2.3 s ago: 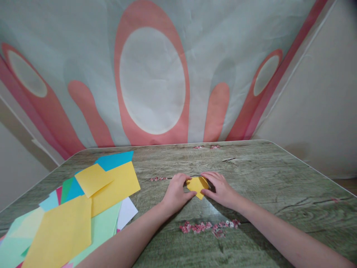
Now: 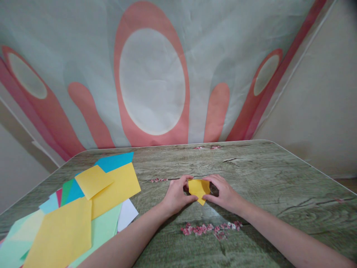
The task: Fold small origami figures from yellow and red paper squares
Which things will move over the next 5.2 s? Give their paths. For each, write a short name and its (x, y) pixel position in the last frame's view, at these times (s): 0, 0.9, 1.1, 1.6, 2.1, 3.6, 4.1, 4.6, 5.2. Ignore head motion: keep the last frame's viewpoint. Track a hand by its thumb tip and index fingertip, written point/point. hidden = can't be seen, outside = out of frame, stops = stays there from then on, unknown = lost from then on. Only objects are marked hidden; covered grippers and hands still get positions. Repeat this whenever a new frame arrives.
small folded yellow origami paper: (199, 190) (200, 191) (201, 191) (200, 191) (201, 192) (201, 193) (200, 192) (201, 192) (204, 196)
left hand: (197, 200)/(194, 179) (196, 199)/(193, 181) (197, 199)/(194, 181) (196, 198)/(199, 191) (200, 206)/(200, 197) (204, 214)/(196, 193) (197, 205)/(193, 196) (194, 199)/(193, 181) (197, 204)/(195, 182)
right hand: (204, 197)/(203, 181) (205, 197)/(205, 186) (206, 197)/(204, 185) (207, 198)/(202, 194) (211, 198)/(202, 196) (212, 221)/(213, 200) (210, 194)/(211, 194) (208, 197)/(206, 178) (208, 204)/(207, 189)

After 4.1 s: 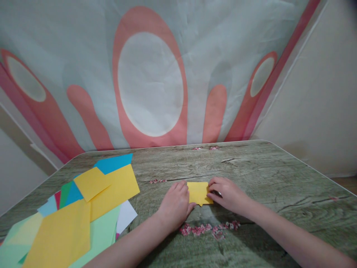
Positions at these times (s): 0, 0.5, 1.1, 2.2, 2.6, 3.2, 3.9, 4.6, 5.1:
left hand: (196, 205)/(191, 196) (193, 199)/(191, 181) (195, 205)/(194, 183) (189, 200)/(196, 199) (197, 201)/(196, 202) (193, 191)/(195, 184) (205, 216)/(205, 191) (207, 222)/(204, 193) (207, 222)/(204, 193)
right hand: (209, 194)/(209, 195) (206, 197)/(205, 178) (207, 204)/(205, 189) (211, 195)/(207, 198) (208, 200)/(207, 200) (207, 192)/(207, 195) (205, 189)/(208, 193) stops

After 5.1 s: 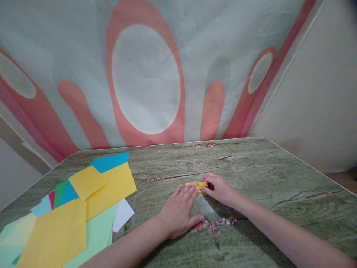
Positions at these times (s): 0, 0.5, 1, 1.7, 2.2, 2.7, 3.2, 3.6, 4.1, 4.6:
left hand: (204, 219)/(201, 190) (206, 222)/(201, 190) (207, 224)/(201, 191) (207, 224)/(201, 191) (207, 224)/(201, 190) (206, 222)/(201, 191) (201, 215)/(191, 193) (192, 198)/(189, 184) (192, 198)/(188, 187) (189, 197)/(191, 184)
right hand: (203, 187)/(205, 189) (206, 190)/(200, 190) (202, 199)/(197, 191) (211, 194)/(209, 196) (207, 193)/(200, 187) (205, 195)/(200, 190) (205, 193)/(200, 189) (203, 190)/(201, 184) (201, 193)/(200, 185) (202, 193)/(200, 185)

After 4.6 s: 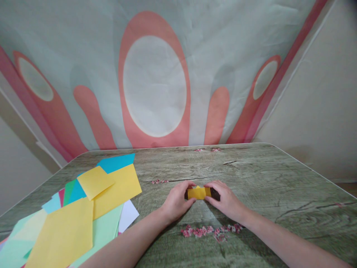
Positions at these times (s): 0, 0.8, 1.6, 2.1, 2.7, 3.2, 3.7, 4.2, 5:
small folded yellow origami paper: (199, 193) (199, 189) (199, 188) (201, 193) (203, 197) (204, 198) (200, 185) (196, 186) (196, 188)
left hand: (194, 201)/(195, 187) (194, 196)/(196, 192) (192, 193)/(196, 193) (193, 195)/(198, 197) (197, 201)/(200, 203) (197, 202)/(200, 203) (202, 195)/(196, 181) (204, 192)/(203, 194) (204, 195)/(203, 198)
right hand: (207, 197)/(205, 189) (209, 196)/(204, 190) (210, 194)/(207, 186) (209, 196)/(204, 191) (209, 200)/(204, 192) (207, 200)/(203, 197) (208, 188)/(209, 192) (205, 194)/(203, 196) (206, 191)/(204, 197)

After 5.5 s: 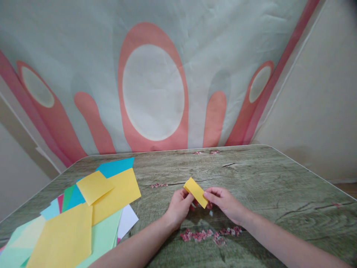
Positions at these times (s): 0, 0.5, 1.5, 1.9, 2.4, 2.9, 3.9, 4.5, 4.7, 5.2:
small folded yellow origami paper: (196, 192) (197, 188) (195, 189) (196, 190) (195, 197) (196, 200) (196, 202) (194, 197) (196, 189) (198, 184)
left hand: (200, 191)/(201, 198) (195, 190)/(197, 192) (200, 194)/(190, 176) (199, 198)/(194, 183) (200, 200)/(202, 199) (200, 199)/(202, 197) (200, 196)/(199, 200) (200, 198)/(196, 196) (198, 193)/(192, 183) (192, 189)/(191, 183)
right hand: (204, 194)/(203, 201) (205, 193)/(203, 196) (206, 200)/(199, 192) (207, 199)/(200, 193) (205, 201)/(200, 200) (205, 197)/(203, 203) (204, 199)/(205, 207) (204, 200)/(206, 208) (205, 193)/(205, 201) (206, 190)/(205, 199)

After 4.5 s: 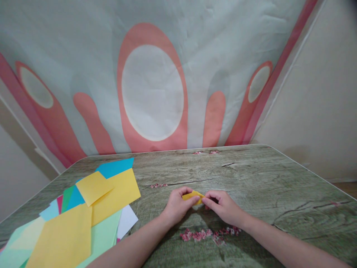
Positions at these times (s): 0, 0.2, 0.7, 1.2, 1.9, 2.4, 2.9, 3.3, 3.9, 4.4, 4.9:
small folded yellow origami paper: (194, 197) (196, 189) (197, 184) (197, 186) (201, 191) (200, 190) (200, 192) (201, 193) (201, 191) (202, 194) (201, 189)
left hand: (200, 198)/(196, 196) (197, 193)/(191, 183) (191, 189)/(190, 183) (192, 189)/(191, 183) (196, 196)/(196, 194) (194, 192)/(192, 191) (195, 194)/(196, 190) (197, 198)/(199, 195) (198, 199)/(202, 197) (199, 201)/(204, 201) (194, 199)/(200, 198)
right hand: (203, 200)/(205, 208) (205, 193)/(205, 201) (206, 190)/(204, 199) (204, 196)/(202, 202) (208, 191)/(203, 189) (209, 191)/(208, 194) (208, 195)/(206, 195) (208, 196)/(207, 197) (210, 198)/(209, 200) (206, 201)/(201, 201) (210, 200)/(204, 202)

